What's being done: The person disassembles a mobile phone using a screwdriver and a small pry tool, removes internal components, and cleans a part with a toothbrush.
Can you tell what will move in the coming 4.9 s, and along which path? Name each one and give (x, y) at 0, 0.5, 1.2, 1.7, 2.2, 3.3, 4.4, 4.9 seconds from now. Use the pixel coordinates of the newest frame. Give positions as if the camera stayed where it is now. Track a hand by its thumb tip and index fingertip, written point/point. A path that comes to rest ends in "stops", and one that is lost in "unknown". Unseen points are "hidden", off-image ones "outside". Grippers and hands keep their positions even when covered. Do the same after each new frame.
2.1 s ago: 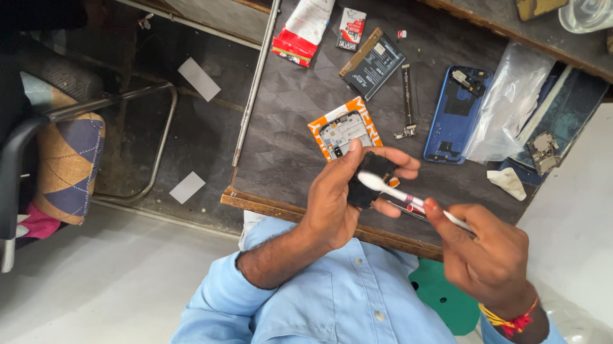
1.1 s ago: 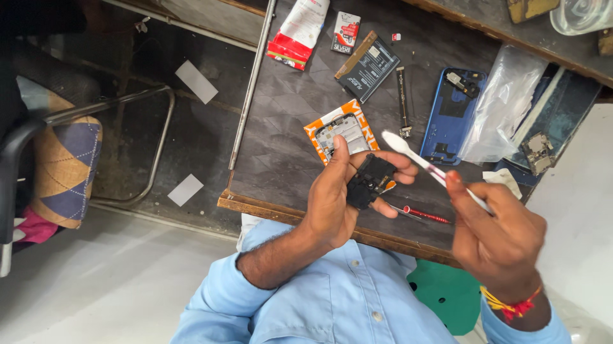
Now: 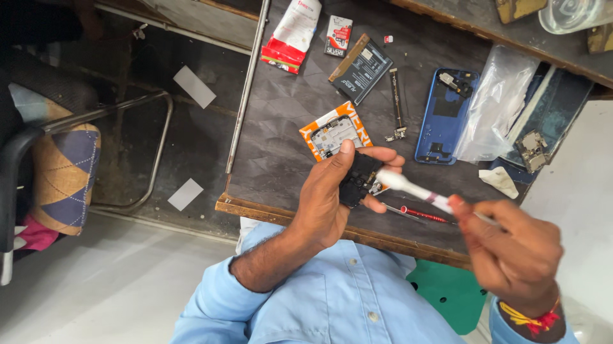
white and purple toothbrush: (434, 199) (434, 196) (405, 217) (395, 223) (394, 207) (444, 205) (482, 232) (485, 210)
square black plastic board cover: (360, 179) (361, 177) (358, 172) (359, 175) (359, 177) (356, 180) (313, 192) (322, 200)
left hand: (341, 140)/(389, 151) (343, 138)/(392, 153) (336, 135)/(380, 146) (338, 137)/(384, 148) (343, 141)/(389, 152) (336, 140)/(384, 148) (293, 161)/(321, 165) (298, 175)/(326, 179)
right hand: (466, 214)/(455, 194) (456, 216)/(447, 198) (445, 239)/(424, 217) (431, 235)/(414, 215) (427, 237)/(405, 215) (470, 225)/(464, 211) (471, 235)/(485, 219) (336, 232)/(333, 217)

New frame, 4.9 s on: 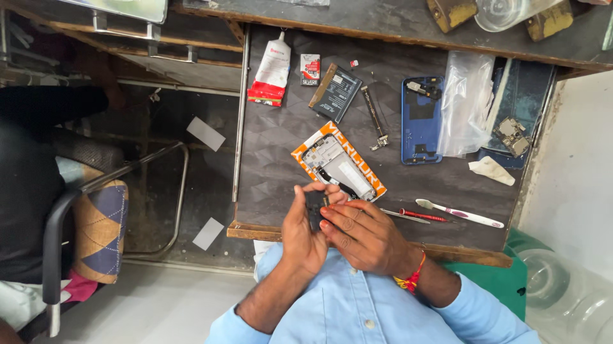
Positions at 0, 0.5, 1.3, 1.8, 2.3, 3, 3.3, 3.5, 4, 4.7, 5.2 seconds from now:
square black plastic board cover: (316, 208) (363, 196) (372, 183) (397, 187) (430, 184) (446, 180) (423, 183) stops
left hand: (294, 189)/(320, 189) (320, 195)/(335, 191) (325, 173)/(316, 160) (325, 175)/(320, 173) (341, 201)/(336, 196) (335, 196)/(330, 191) (335, 195)/(330, 192) (335, 194)/(330, 191) (334, 191)/(327, 186) stops
right hand: (332, 236)/(324, 221) (374, 199)/(375, 183) (390, 186)/(391, 167) (416, 191)/(418, 175) (451, 190)/(449, 185) (461, 185)/(465, 183) (447, 191)/(445, 185) (448, 190)/(442, 183) (447, 188)/(438, 179) (451, 186)/(443, 180) (444, 95)/(443, 83)

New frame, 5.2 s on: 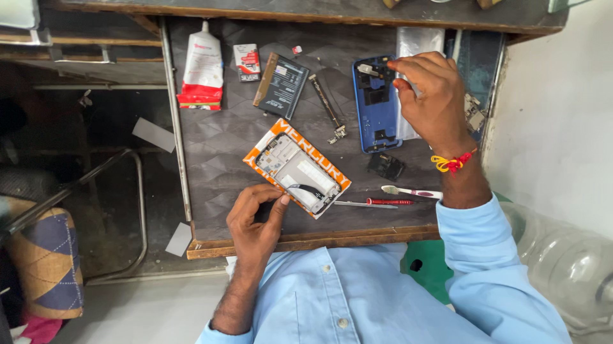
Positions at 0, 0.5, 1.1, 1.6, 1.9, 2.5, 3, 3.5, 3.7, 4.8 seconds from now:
narrow black speaker module: (375, 72) (376, 73) (377, 72) (334, 132) (298, 147) (291, 148) (338, 191) (323, 202) (320, 201) (393, 144)
right hand: (395, 81)/(392, 68) (377, 83)/(379, 66) (389, 75)/(392, 58) (341, 138)/(333, 102) (311, 139)/(306, 125) (309, 138)/(303, 128) (356, 181)/(354, 172) (342, 194)/(340, 185) (338, 193)/(337, 184) (407, 128)/(417, 115)

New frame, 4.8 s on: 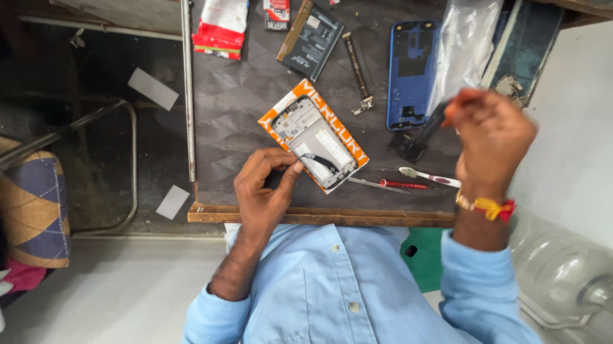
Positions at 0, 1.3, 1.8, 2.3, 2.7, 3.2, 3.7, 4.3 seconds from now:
narrow black speaker module: (433, 123) (420, 66) stops
charging board with long flex cable: (358, 76) (358, 76) (358, 76) (355, 78) (355, 80) (354, 110) (331, 152) (323, 154)
right hand: (449, 107)/(464, 93) (373, 113)/(381, 96) (356, 118)/(377, 100) (364, 114)/(377, 103) (372, 111)/(376, 103) (377, 143)/(378, 134) (356, 177)/(354, 169) (347, 176)/(349, 167)

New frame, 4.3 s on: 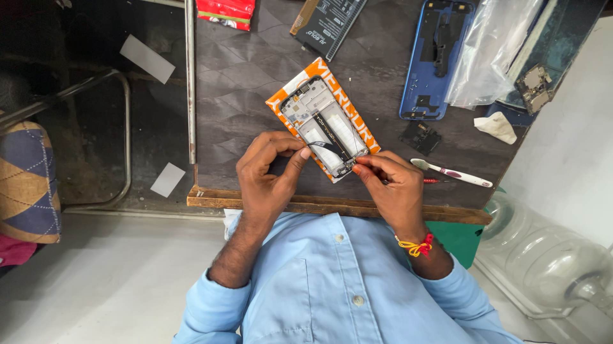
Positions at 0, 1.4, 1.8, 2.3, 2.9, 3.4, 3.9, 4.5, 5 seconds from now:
charging board with long flex cable: (334, 143) (334, 145) (331, 147) (334, 143) (332, 142) (333, 141) (334, 143) (336, 140) (373, 125)
left hand: (308, 149)/(303, 144) (309, 150)/(297, 136) (334, 185)/(331, 176) (333, 186)/(337, 172) (339, 184)/(339, 173) (342, 183)/(340, 171) (342, 182)/(336, 169) (340, 183)/(331, 174) (341, 186)/(331, 170)
right hand: (357, 167)/(358, 157) (372, 167)/(368, 157) (362, 169)/(357, 160) (362, 170)/(353, 163) (358, 167)/(354, 160) (357, 165)/(352, 160) (352, 171)/(357, 155) (349, 162)/(353, 152) (375, 153)/(378, 148)

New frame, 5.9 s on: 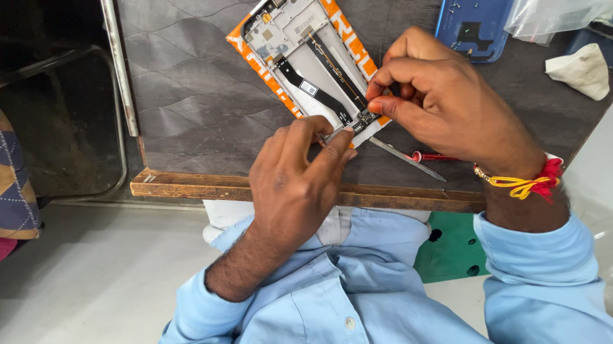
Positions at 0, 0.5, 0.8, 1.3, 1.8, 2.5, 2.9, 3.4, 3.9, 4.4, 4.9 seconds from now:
left hand: (352, 154)/(351, 128) (342, 152)/(357, 122) (347, 150)/(355, 122) (344, 150)/(352, 124) (343, 150)/(352, 126) (345, 149)/(358, 126) (355, 142)/(359, 126) (354, 144)/(353, 125) (349, 146)/(352, 127) (345, 150)/(352, 129) (345, 154)/(347, 134)
right hand: (372, 107)/(376, 94) (374, 109)/(378, 92) (377, 108)/(380, 94) (385, 123)/(379, 94) (381, 131)/(374, 98) (381, 123)/(375, 93) (379, 119)/(373, 100) (378, 119)/(373, 99) (380, 121)/(370, 98) (377, 130)/(359, 109) (373, 138)/(357, 105)

